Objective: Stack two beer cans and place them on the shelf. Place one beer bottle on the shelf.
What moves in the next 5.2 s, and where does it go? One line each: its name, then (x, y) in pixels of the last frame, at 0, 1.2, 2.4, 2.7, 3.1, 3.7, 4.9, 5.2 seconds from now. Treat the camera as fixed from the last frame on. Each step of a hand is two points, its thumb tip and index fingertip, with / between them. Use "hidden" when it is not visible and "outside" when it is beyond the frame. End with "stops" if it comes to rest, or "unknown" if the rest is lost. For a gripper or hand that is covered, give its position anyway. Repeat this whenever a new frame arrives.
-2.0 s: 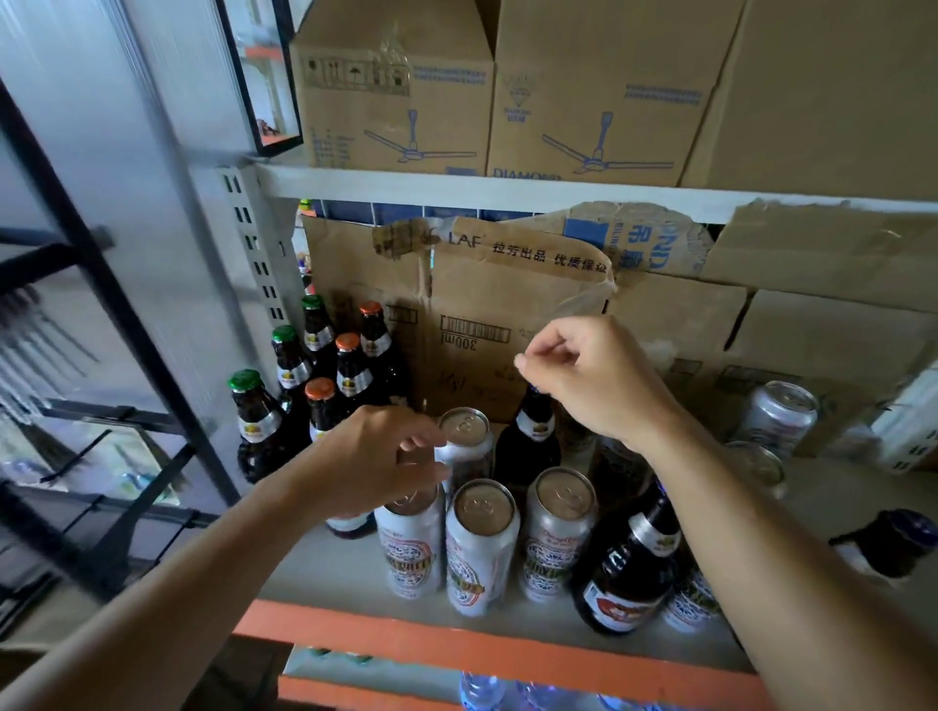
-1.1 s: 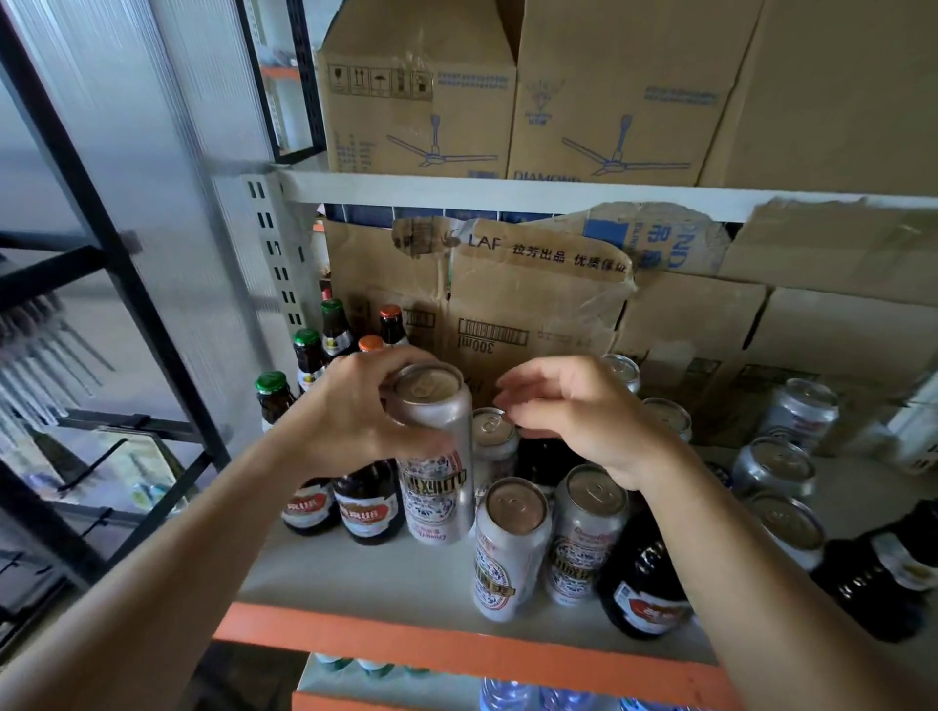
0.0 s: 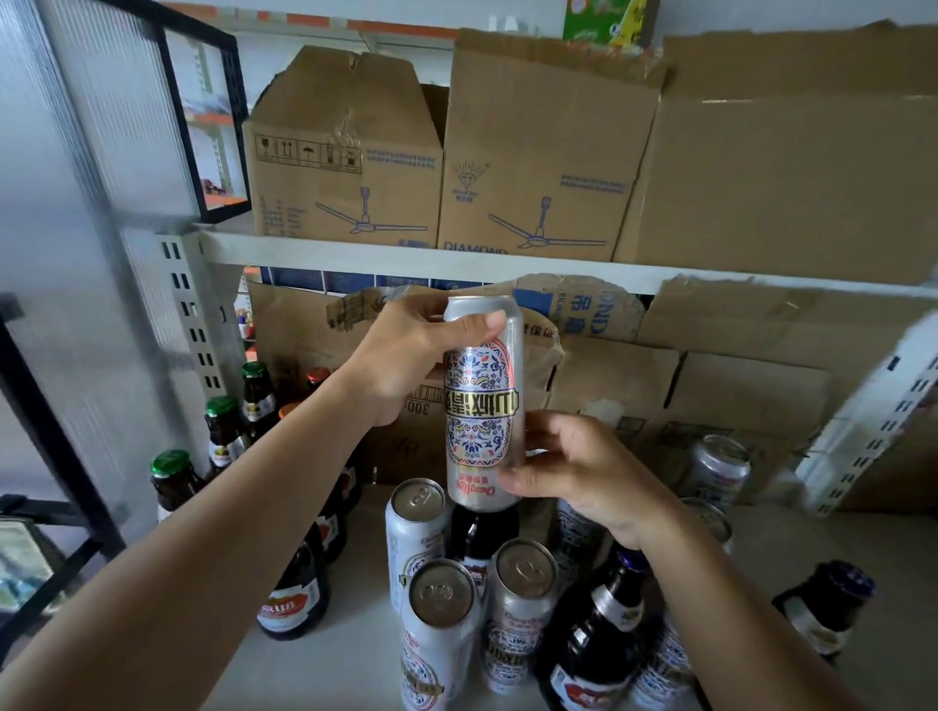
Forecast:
silver beer can: (484, 403) (620, 408) (626, 418) (628, 423) (618, 430) stops
silver beer can: (418, 534) (418, 534) (418, 534) (418, 534) (418, 534) (410, 559) (234, 697) (203, 692)
blue-capped brown beer bottle: (481, 542) (481, 542) (481, 542) (481, 542) (481, 542) (481, 542) (482, 519) (484, 512)
left hand: (501, 324)/(506, 320) (670, 384)/(617, 355) (631, 338)/(624, 327) (599, 334)/(606, 333) (478, 401)/(484, 405) (440, 547)/(425, 473) (275, 666)/(272, 569) (239, 667)/(245, 575)
right hand: (495, 482)/(487, 436) (591, 476)/(591, 438) (605, 493)/(609, 460) (619, 461)/(633, 434) (602, 451)/(612, 445) (519, 467)/(525, 463) (483, 496)/(530, 491) (479, 496)/(517, 501)

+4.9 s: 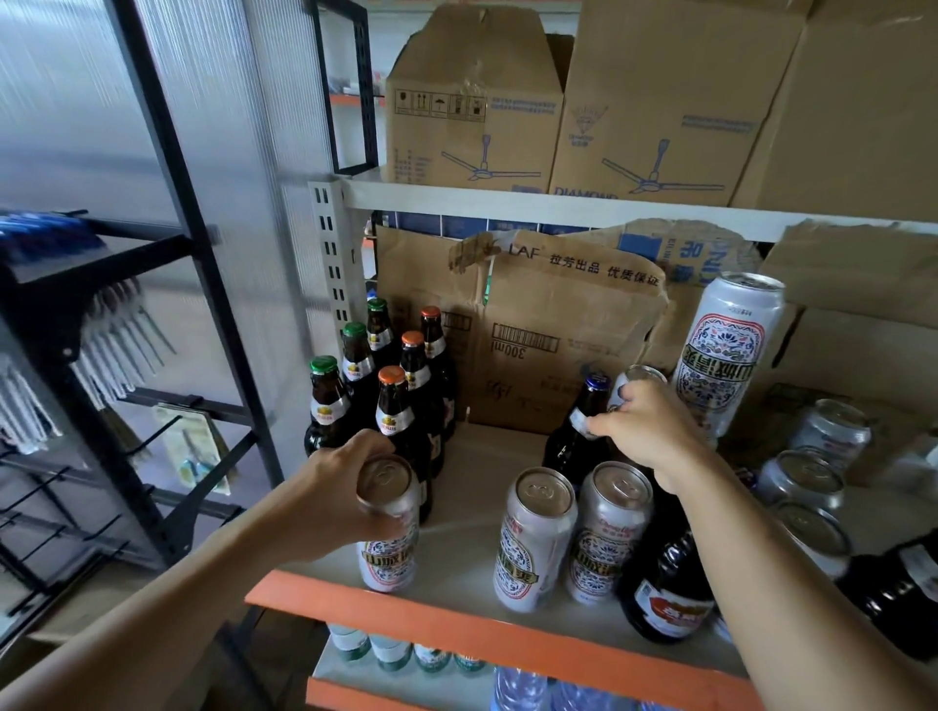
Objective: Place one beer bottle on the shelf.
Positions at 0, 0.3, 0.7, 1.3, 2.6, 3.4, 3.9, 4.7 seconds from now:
silver beer can: (387, 525) (365, 519) (353, 516) stops
blue-capped brown beer bottle: (577, 443) (578, 441) (577, 442) (576, 427) (577, 392) (573, 359) (514, 370) (489, 393)
left hand: (405, 526)/(401, 454) (376, 523)/(380, 456) (368, 516)/(368, 445) (405, 457)/(408, 427) (577, 495)/(576, 448) (572, 467)/(554, 414) (487, 473)/(484, 475) (403, 381)/(424, 376)
right hand: (581, 423)/(628, 418) (575, 424)/(611, 432) (569, 408)/(601, 424) (580, 371)/(589, 386) (595, 236)/(601, 286) (577, 267)/(584, 272) (498, 316)/(518, 311) (480, 359)/(495, 356)

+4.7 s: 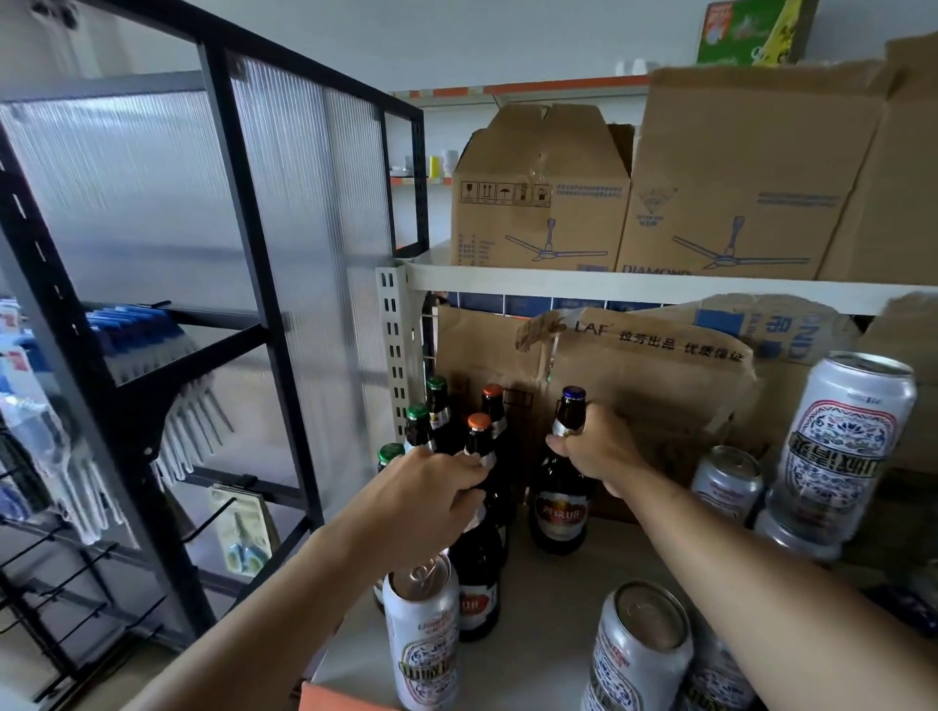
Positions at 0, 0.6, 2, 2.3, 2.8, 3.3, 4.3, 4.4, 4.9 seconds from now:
blue-capped brown beer bottle: (561, 479) (551, 472) (553, 460) stops
blue-capped brown beer bottle: outside outside outside outside (806, 694) outside (726, 650) (704, 639) (624, 585)
left hand: (482, 476)/(501, 469) (481, 482)/(483, 485) (787, 594)/(774, 581) (894, 658)/(900, 640) (807, 697)/(816, 701) outside outside outside outside/(679, 648)
right hand: (547, 440)/(565, 438) (536, 441)/(547, 431) (860, 494)/(854, 492) (936, 610)/(926, 568) (834, 634)/(841, 632) outside/(925, 648) (727, 458)/(724, 511) (705, 449)/(705, 505) (613, 428)/(600, 458)

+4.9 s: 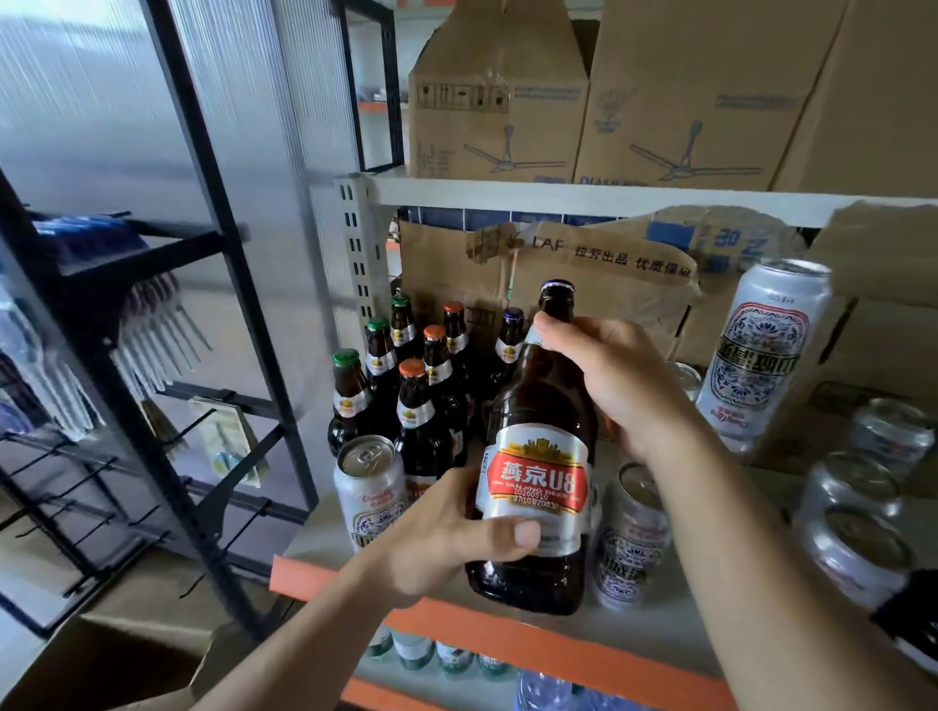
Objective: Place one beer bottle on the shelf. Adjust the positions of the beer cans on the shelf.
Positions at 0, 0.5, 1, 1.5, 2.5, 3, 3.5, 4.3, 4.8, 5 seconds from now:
silver beer can: (633, 540) (633, 540) (633, 540) (633, 540) (633, 540) (633, 540) (633, 540) (633, 540) (679, 545) (711, 539)
blue-capped brown beer bottle: (536, 457) (527, 436) (517, 378) (511, 388) (494, 422) (496, 421) (501, 412) stops
left hand: (562, 526)/(569, 500) (538, 508)/(543, 479) (481, 429)/(479, 391) (426, 393)/(441, 361) (417, 396)/(439, 363) (416, 397)/(438, 363) (479, 382)/(495, 364) (707, 506)/(708, 471) (730, 532)/(723, 484) (760, 537)/(744, 481)
right hand: (530, 316)/(525, 351) (529, 306)/(536, 346) (534, 269)/(552, 305) (511, 310)/(519, 329) (481, 376)/(496, 378) (475, 373)/(498, 369) (541, 365)/(550, 349) (798, 467)/(789, 455) outside outside

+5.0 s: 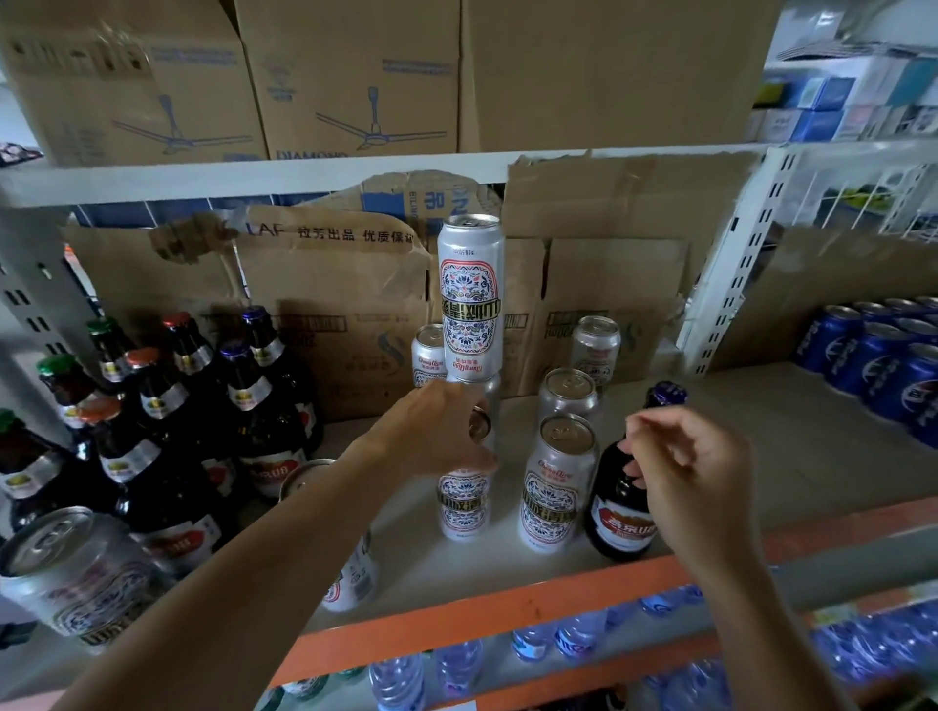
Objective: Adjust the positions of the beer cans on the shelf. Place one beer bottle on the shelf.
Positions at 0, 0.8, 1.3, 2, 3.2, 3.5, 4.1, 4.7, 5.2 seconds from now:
silver beer can: (340, 550) (332, 546) (395, 518) (401, 506) (385, 502) stops
silver beer can: (463, 479) (466, 456) stops
blue-capped brown beer bottle: (630, 484) (630, 484) (630, 484) (637, 474) (649, 468) (630, 484) (409, 532) (277, 506) (277, 488)
left hand: (498, 463)/(485, 418) (374, 536)/(371, 467) (430, 503)/(415, 450) (431, 500)/(423, 433) (583, 512)/(593, 448) (628, 614)/(619, 480) (427, 629)/(444, 542) (276, 643)/(300, 528) (280, 596)/(288, 515)
right hand: (631, 419)/(620, 426) (629, 478)/(631, 485) (654, 474)/(666, 466) (617, 441)/(642, 433) (633, 431)/(648, 425) (618, 412)/(625, 411) (346, 417)/(363, 423) (228, 339)/(211, 388) (219, 348)/(248, 392)

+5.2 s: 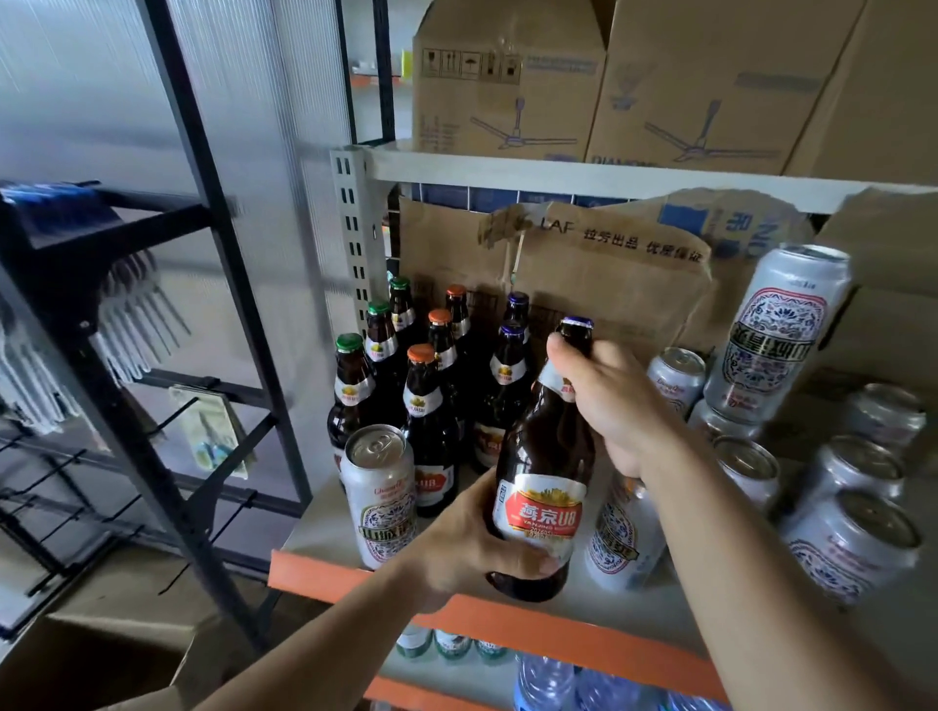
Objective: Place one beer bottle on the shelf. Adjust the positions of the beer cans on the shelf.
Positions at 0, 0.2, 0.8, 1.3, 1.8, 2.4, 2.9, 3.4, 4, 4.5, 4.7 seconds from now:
silver beer can: (624, 531) (624, 531) (624, 531) (624, 531) (624, 531) (638, 514) (635, 509) (625, 516) (606, 458) (687, 417) (701, 413)
blue-capped brown beer bottle: (544, 466) (538, 459) (501, 454) (493, 450) stops
left hand: (554, 569)/(549, 494) (547, 553)/(537, 499) (515, 557)/(503, 532) (520, 557)/(502, 532) (578, 530)/(567, 496) (666, 533)/(655, 465) (674, 527)/(649, 464) (638, 592)/(626, 553) (644, 522)/(630, 489) (717, 505)/(686, 460) (730, 503)/(666, 463)
right hand: (544, 327)/(554, 372) (531, 347)/(559, 383) (494, 382)/(495, 392) (483, 390)/(485, 388) (583, 387)/(580, 362) (790, 467)/(778, 456) (732, 465)/(717, 454) (771, 433)/(759, 423) (757, 388)/(756, 376) (736, 345)/(726, 354) (730, 343)/(706, 347)

